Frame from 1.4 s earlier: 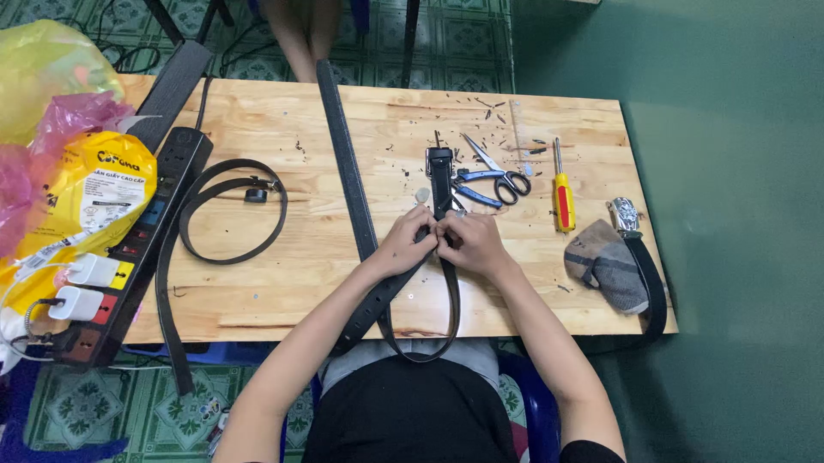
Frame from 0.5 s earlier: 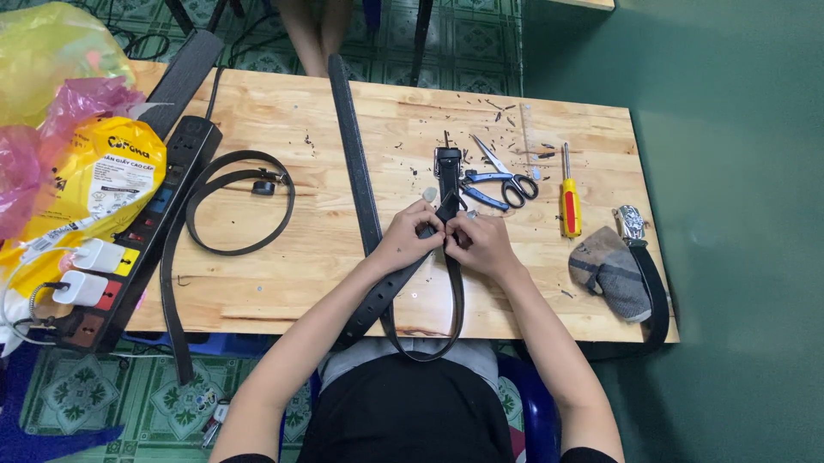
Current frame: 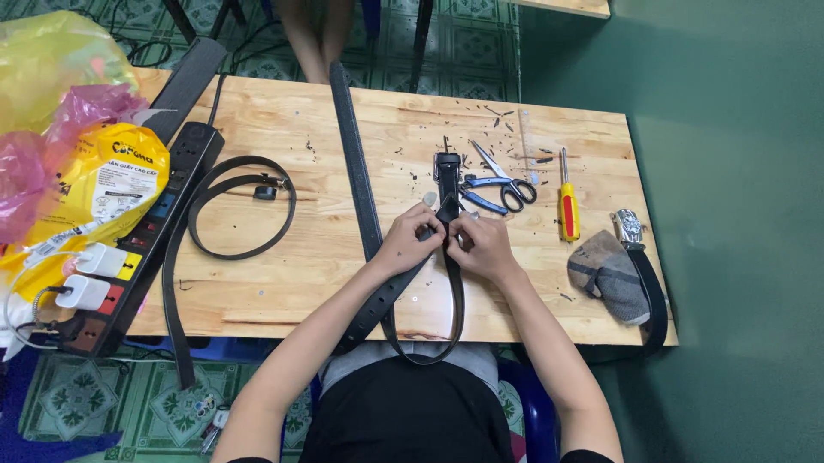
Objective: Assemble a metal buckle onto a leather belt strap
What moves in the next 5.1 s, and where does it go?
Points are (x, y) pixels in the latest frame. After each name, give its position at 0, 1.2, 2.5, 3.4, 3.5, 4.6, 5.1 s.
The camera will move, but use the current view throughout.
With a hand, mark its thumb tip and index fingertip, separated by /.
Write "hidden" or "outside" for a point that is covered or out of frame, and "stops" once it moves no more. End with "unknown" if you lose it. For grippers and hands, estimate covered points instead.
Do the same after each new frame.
left hand: (442, 235)/(442, 233) (425, 213)/(432, 204) (441, 229)/(443, 206) (441, 233)/(442, 216) (441, 230)/(443, 216) (442, 228)/(442, 219) (431, 210)/(447, 220)
right hand: (448, 235)/(453, 233) (460, 220)/(454, 208) (464, 213)/(475, 188) (461, 220)/(463, 196) stops

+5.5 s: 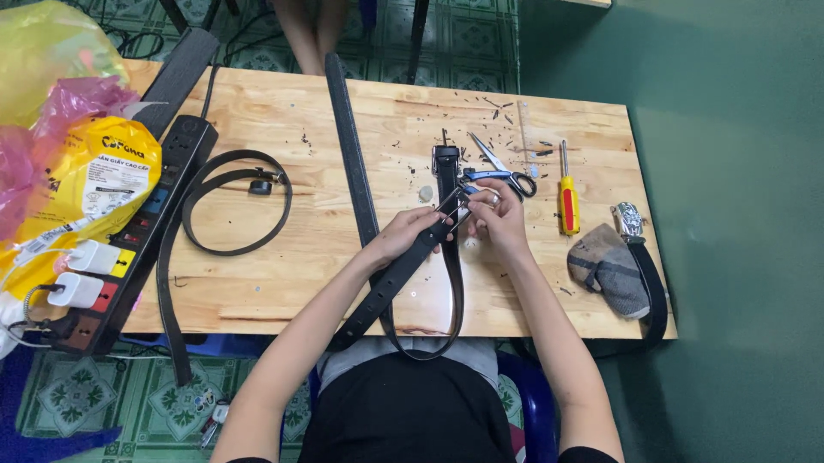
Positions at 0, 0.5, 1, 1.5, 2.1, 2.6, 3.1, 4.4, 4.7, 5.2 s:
left hand: (442, 214)/(453, 219) (442, 219)/(453, 216) (437, 224)/(438, 208) (439, 221)/(434, 203) (436, 216)/(433, 194) (437, 213)/(434, 193) (437, 212)/(439, 194) (440, 227)/(438, 209) stops
right hand: (470, 204)/(478, 182) (487, 196)/(498, 181) (491, 192)/(499, 184) (482, 196)/(487, 187) (464, 206)/(466, 180) (470, 204)/(468, 177) (472, 207)/(466, 182) (471, 202)/(464, 182) (468, 203)/(461, 185) (465, 206)/(458, 188)

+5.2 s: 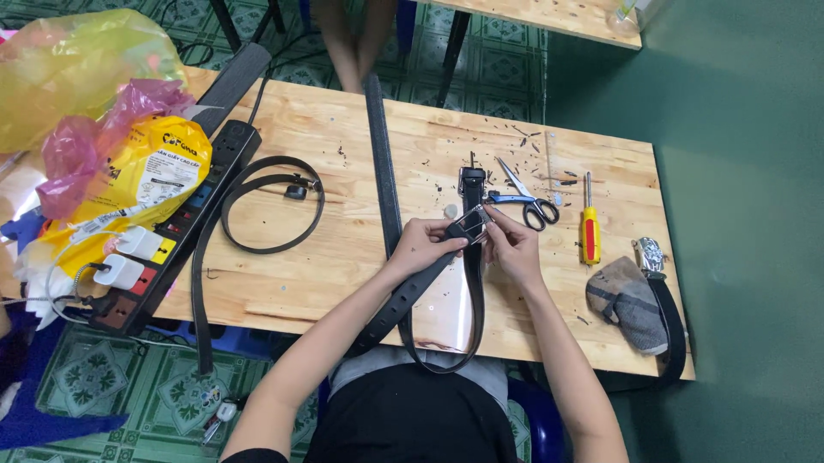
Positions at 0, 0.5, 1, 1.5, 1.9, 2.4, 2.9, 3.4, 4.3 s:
left hand: (464, 243)/(464, 226) (462, 230)/(464, 223) (459, 231)/(462, 224) (459, 225)/(461, 221) (462, 225)/(464, 223) (451, 234)/(467, 207) (453, 235)/(462, 214) (454, 242)/(461, 220) (452, 244)/(460, 218)
right hand: (491, 226)/(486, 208) (491, 228)/(484, 209) (487, 230)/(481, 211) (455, 257)/(477, 202) (461, 253)/(478, 205) (470, 253)/(481, 206) (470, 255)/(479, 209) (469, 263)/(478, 217) (466, 267)/(474, 219)

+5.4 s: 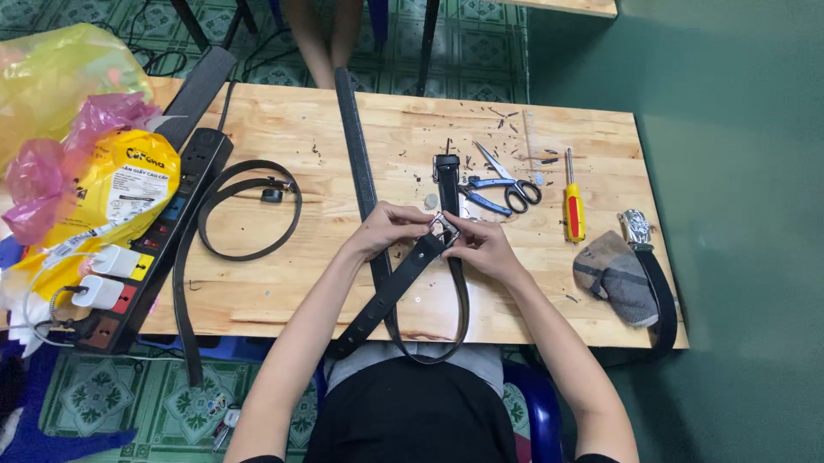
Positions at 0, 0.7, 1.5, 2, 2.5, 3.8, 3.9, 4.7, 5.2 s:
black perforated leather belt with metal buckle: (390, 292) (389, 291) (396, 259) (470, 234) (461, 276) (370, 293) (365, 295) (326, 334) (329, 378)
left hand: (430, 234)/(433, 213) (430, 235)/(433, 214) (375, 312)/(377, 284) (286, 370)/(283, 369) outside/(223, 462) (254, 398)/(266, 390) (257, 394)/(269, 393) outside/(189, 433) (131, 348)/(110, 292)
right hand: (442, 255)/(445, 213) (448, 251)/(448, 211) (479, 157)/(476, 136) (771, 3)/outside unknown

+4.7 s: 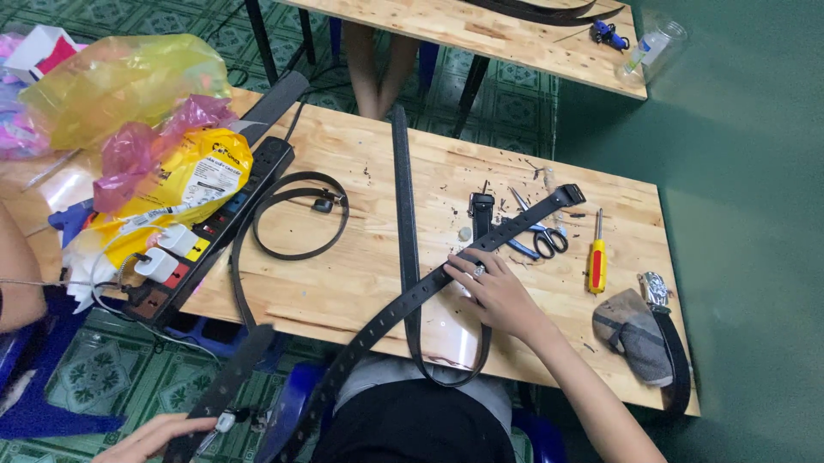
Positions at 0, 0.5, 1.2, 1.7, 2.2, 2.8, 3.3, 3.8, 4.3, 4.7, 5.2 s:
black perforated leather belt with metal buckle: (360, 345) (369, 384) (354, 268) (362, 260) (412, 399) (408, 397) (362, 409) (346, 396) stops
left hand: outside/(211, 422) (228, 318)/(222, 266) (107, 328)/(88, 332) unknown
right hand: (459, 297)/(446, 268) (449, 282)/(433, 269) (589, 201)/(579, 195) (655, 163)/(638, 148) (614, 299)/(590, 295) (532, 230)/(572, 200) (530, 225)/(535, 216) (510, 234)/(518, 227) (500, 240)/(506, 232) stops

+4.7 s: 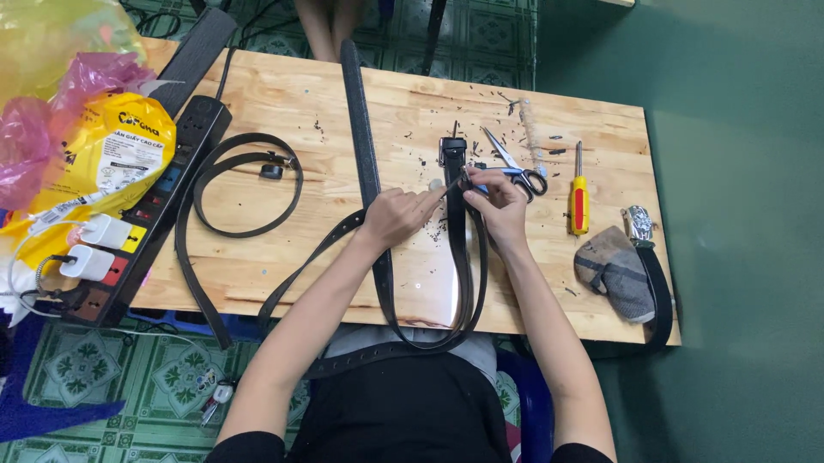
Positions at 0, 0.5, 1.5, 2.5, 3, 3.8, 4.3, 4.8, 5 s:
left hand: (437, 201)/(445, 188) (434, 199)/(445, 188) (431, 199)/(446, 181) (432, 197)/(434, 193) stops
right hand: (466, 192)/(475, 181) (466, 192)/(471, 183) (454, 204)/(464, 177) (459, 189)/(457, 184) (449, 206)/(457, 191) (452, 207)/(453, 194) (450, 207)/(445, 180) (463, 199)/(473, 161) (459, 203)/(468, 171)

